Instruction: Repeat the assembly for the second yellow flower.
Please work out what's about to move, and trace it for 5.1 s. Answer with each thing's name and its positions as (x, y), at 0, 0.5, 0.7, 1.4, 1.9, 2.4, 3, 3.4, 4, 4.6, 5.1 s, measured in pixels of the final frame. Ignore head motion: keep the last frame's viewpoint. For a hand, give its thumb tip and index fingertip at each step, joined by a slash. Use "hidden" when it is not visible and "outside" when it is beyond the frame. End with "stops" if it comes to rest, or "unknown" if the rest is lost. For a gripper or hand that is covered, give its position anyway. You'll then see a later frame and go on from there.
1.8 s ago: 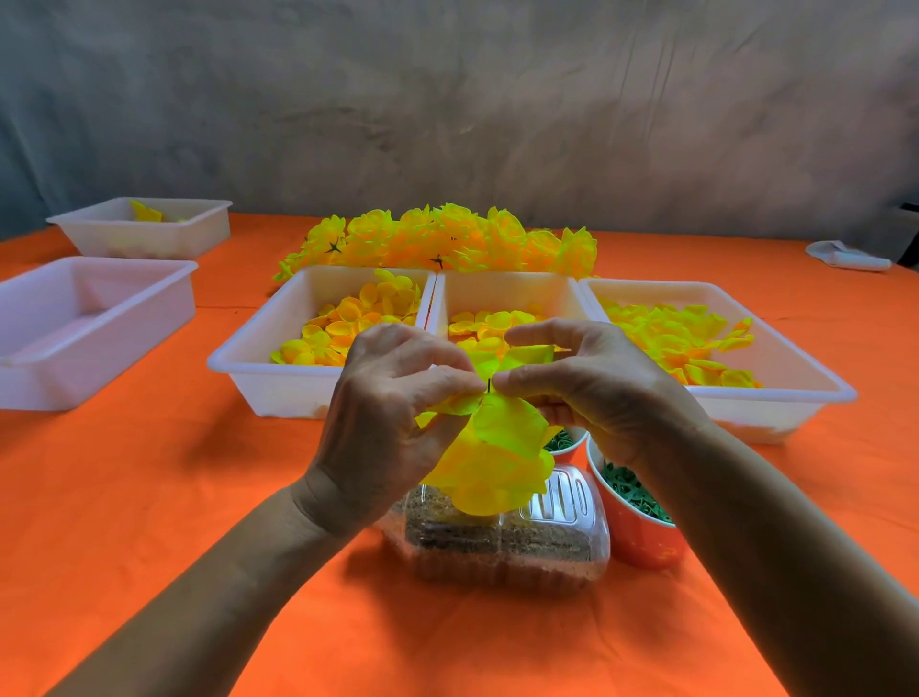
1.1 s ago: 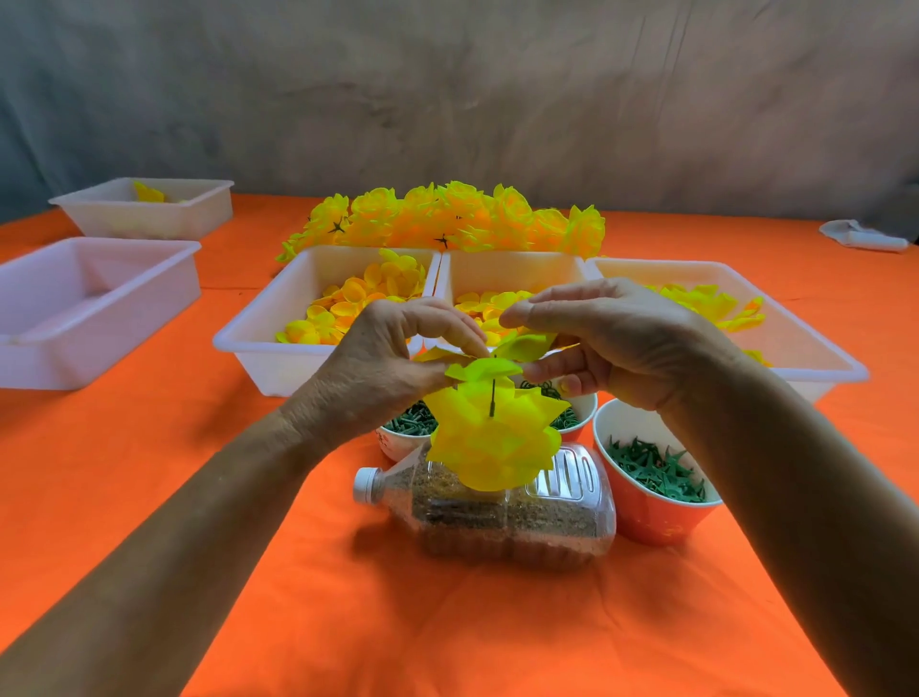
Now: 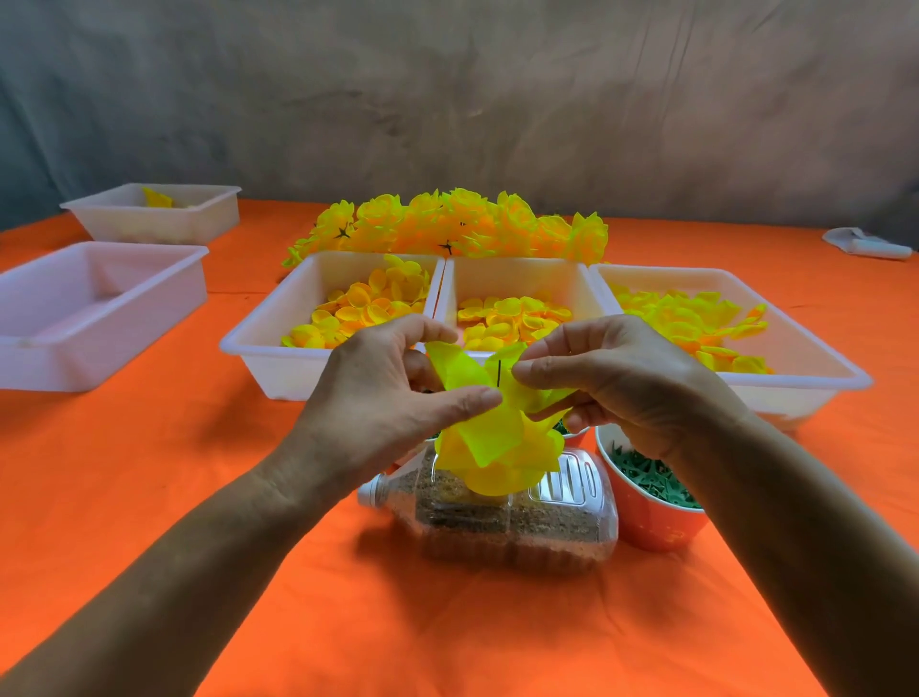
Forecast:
large yellow-green petal layer: (491, 394) (495, 402) (498, 394) (496, 404) (498, 406) (497, 403) (497, 422) (495, 429) (496, 431) (493, 443) (497, 445)
left hand: (506, 393)/(473, 341) (486, 415)/(480, 342) (483, 393)/(475, 336) (491, 422)/(451, 360) (483, 428)/(450, 370) (426, 399)/(463, 366) (425, 403)/(491, 393) (446, 414)/(502, 393) (498, 421)/(496, 405) (505, 425)/(487, 425) (517, 422)/(502, 419)
right hand: (506, 372)/(515, 372) (507, 373)/(518, 372) (511, 366)/(522, 371) (513, 380)/(517, 379) (513, 385)/(519, 383) (513, 391)/(514, 391) (511, 410)/(512, 413) (504, 435)/(513, 435) (476, 422)/(491, 417) (502, 429)/(491, 421) (514, 418)/(511, 420)

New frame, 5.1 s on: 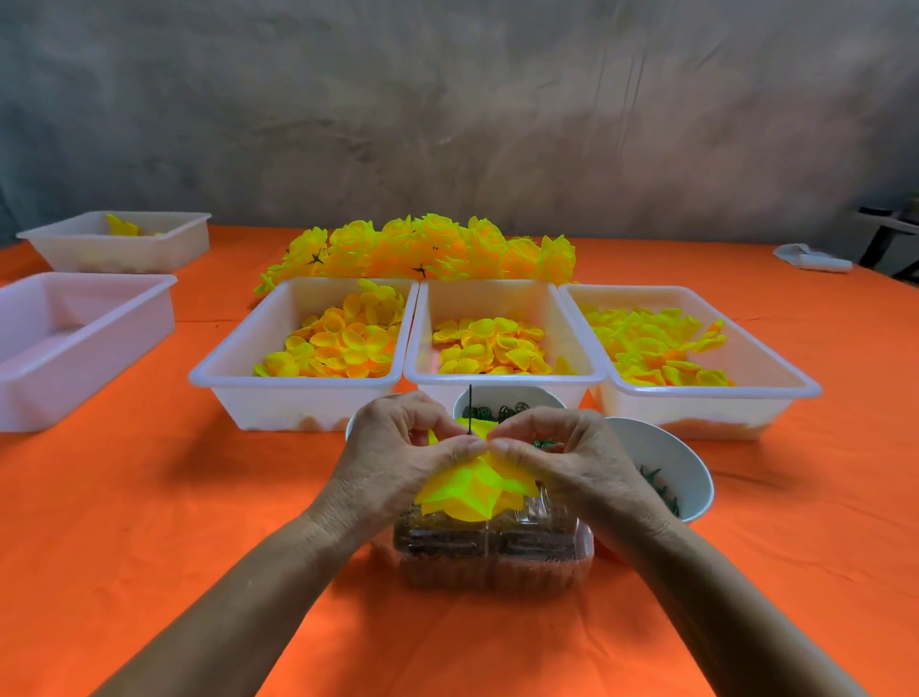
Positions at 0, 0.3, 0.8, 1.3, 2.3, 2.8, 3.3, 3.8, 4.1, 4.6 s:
green plastic calyx: hidden hidden hidden (607, 461) (624, 457) (516, 386) (469, 374) (470, 387) (477, 388) (473, 405)
left hand: (490, 445)/(476, 443) (488, 445)/(476, 439) (489, 449)/(479, 440) (488, 445)/(477, 437) (490, 446)/(476, 437) (487, 445)/(473, 447) (489, 441)/(474, 439) (462, 376)/(465, 386) (467, 382)/(465, 392) (466, 403)/(465, 419)
right hand: (488, 442)/(485, 444) (628, 446)/(623, 444) (589, 480)/(631, 487) (611, 459)/(614, 466) (625, 457)/(622, 448) (542, 396)/(523, 372) (487, 384)/(468, 357) (488, 397)/(468, 372) (491, 401)/(472, 380) (486, 409)/(467, 398)

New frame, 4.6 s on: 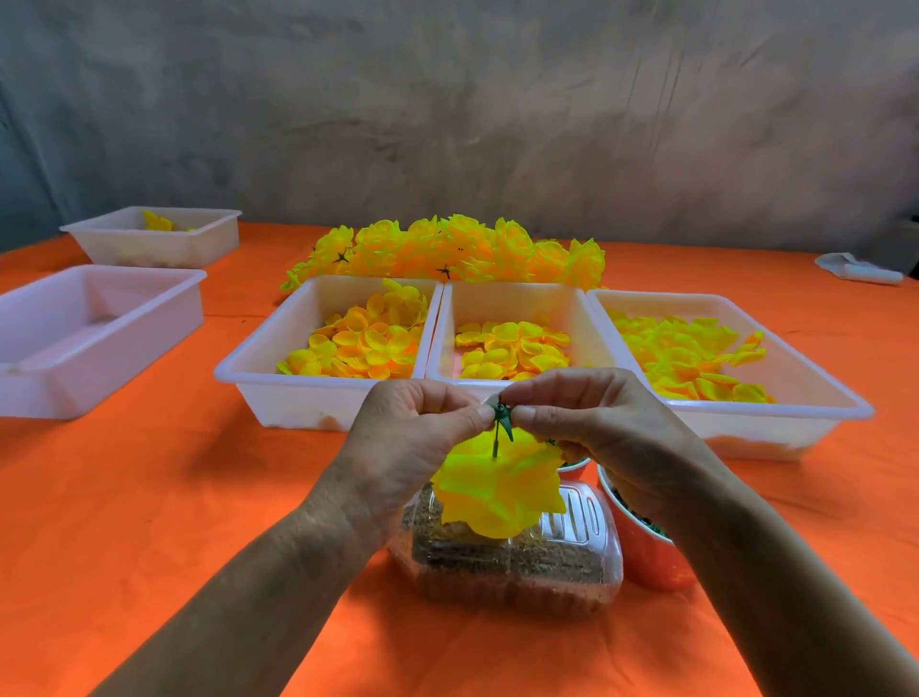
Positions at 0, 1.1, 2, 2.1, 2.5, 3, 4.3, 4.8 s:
green plastic calyx: (501, 415) (496, 449) (494, 459) (495, 459) (498, 459) (497, 460) (496, 460) hidden
left hand: (493, 412)/(493, 430) (487, 445)/(478, 461) (481, 463)/(472, 473) (480, 462)/(469, 473) (495, 455)/(500, 439) (494, 463)/(492, 456) (518, 439)/(499, 438) (516, 434)/(499, 437)
right hand: (515, 420)/(495, 407) (490, 458)/(491, 448) (484, 468)/(493, 468) (482, 468)/(490, 465) (482, 462)/(487, 454) (496, 461)/(504, 463) (476, 464)/(489, 458) unknown

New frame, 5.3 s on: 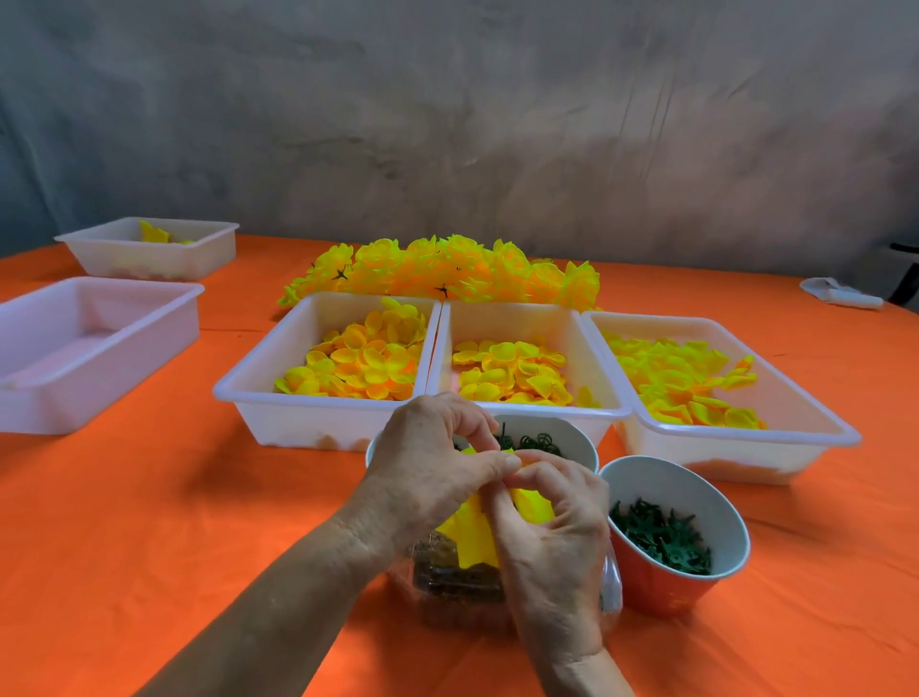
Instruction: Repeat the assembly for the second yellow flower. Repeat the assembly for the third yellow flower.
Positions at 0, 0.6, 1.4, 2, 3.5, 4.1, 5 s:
yellow fabric flower: (484, 514) (493, 523) (484, 512) (483, 510) (523, 349) (541, 327) (497, 347)
green plastic calyx: hidden (487, 495) (504, 493) (504, 491) (540, 324) hidden hidden
left hand: (522, 459)/(503, 465) (529, 463)/(500, 472) (524, 459)/(506, 467) (517, 451)/(502, 465) (420, 345)/(440, 342) (515, 312)/(495, 307) (474, 332)/(466, 318)
right hand: (466, 510)/(484, 522) (483, 488)/(480, 485) (491, 470)/(505, 486) (486, 468)/(499, 497) (542, 307)/(539, 311) (532, 339)/(529, 331) (484, 385)/(494, 375)

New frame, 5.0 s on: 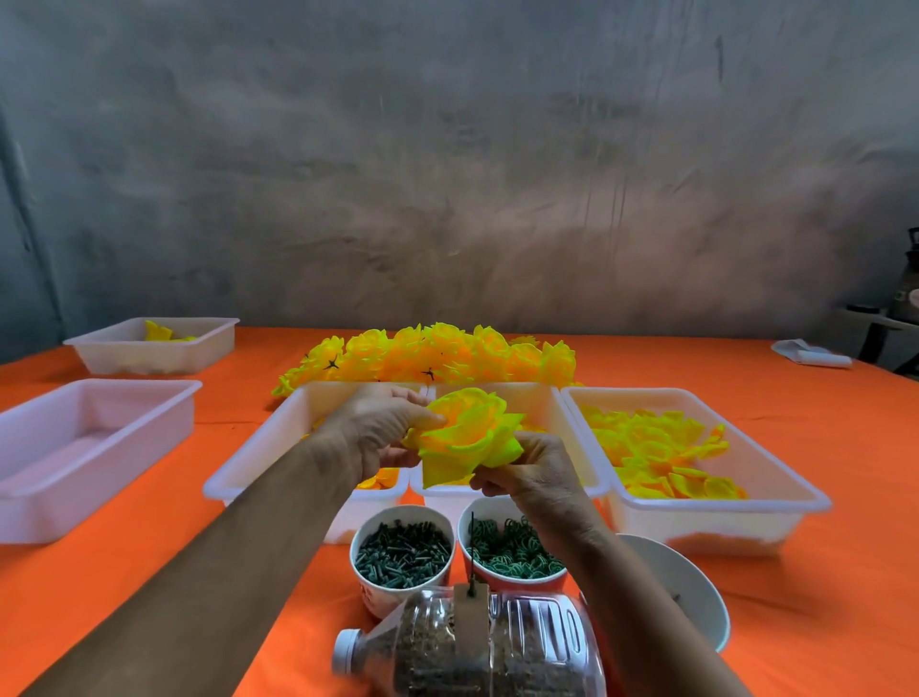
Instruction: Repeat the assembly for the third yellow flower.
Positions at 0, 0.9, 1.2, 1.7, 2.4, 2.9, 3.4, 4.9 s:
yellow fabric flower: (468, 435) (458, 434) (465, 424) (470, 417) (448, 417) (413, 374) (397, 325) (387, 322)
left hand: (447, 421)/(439, 409) (433, 402)/(426, 397) (449, 392)/(430, 415) (440, 396)/(425, 414) (412, 414)/(400, 411) (355, 374)/(368, 386) (339, 381)/(355, 389) (340, 395)/(349, 410)
right hand: (458, 472)/(465, 462) (457, 456)/(455, 448) (461, 451)/(464, 439) (467, 443)/(468, 436) (443, 443)/(444, 438) (412, 397)/(413, 400) (392, 347)/(391, 345) (358, 417)/(366, 418)

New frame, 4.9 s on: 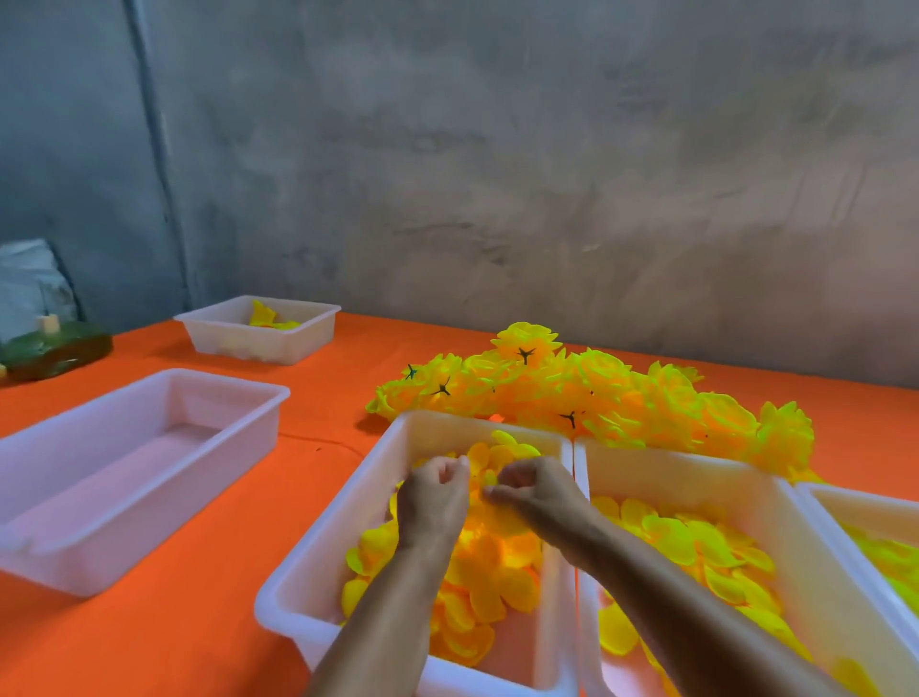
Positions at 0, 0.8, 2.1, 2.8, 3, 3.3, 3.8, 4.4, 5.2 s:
small yellow petal layer: (498, 503) (524, 504) (512, 482) (511, 499) (506, 502) (501, 494) (508, 487) (506, 490) (506, 498)
left hand: (459, 454)/(468, 475) (510, 487)/(505, 483) (513, 470)/(514, 467) (525, 480)/(526, 477) (522, 487)/(519, 486) (514, 480)/(512, 482) (512, 486)/(507, 471) stops
right hand: (483, 494)/(498, 506) (522, 483)/(531, 489) (518, 495)/(520, 469) (523, 479)/(515, 484) (516, 485)/(517, 493) (514, 486)/(508, 485) (515, 483)/(529, 491) (512, 487)/(526, 493) (509, 490)/(539, 499)

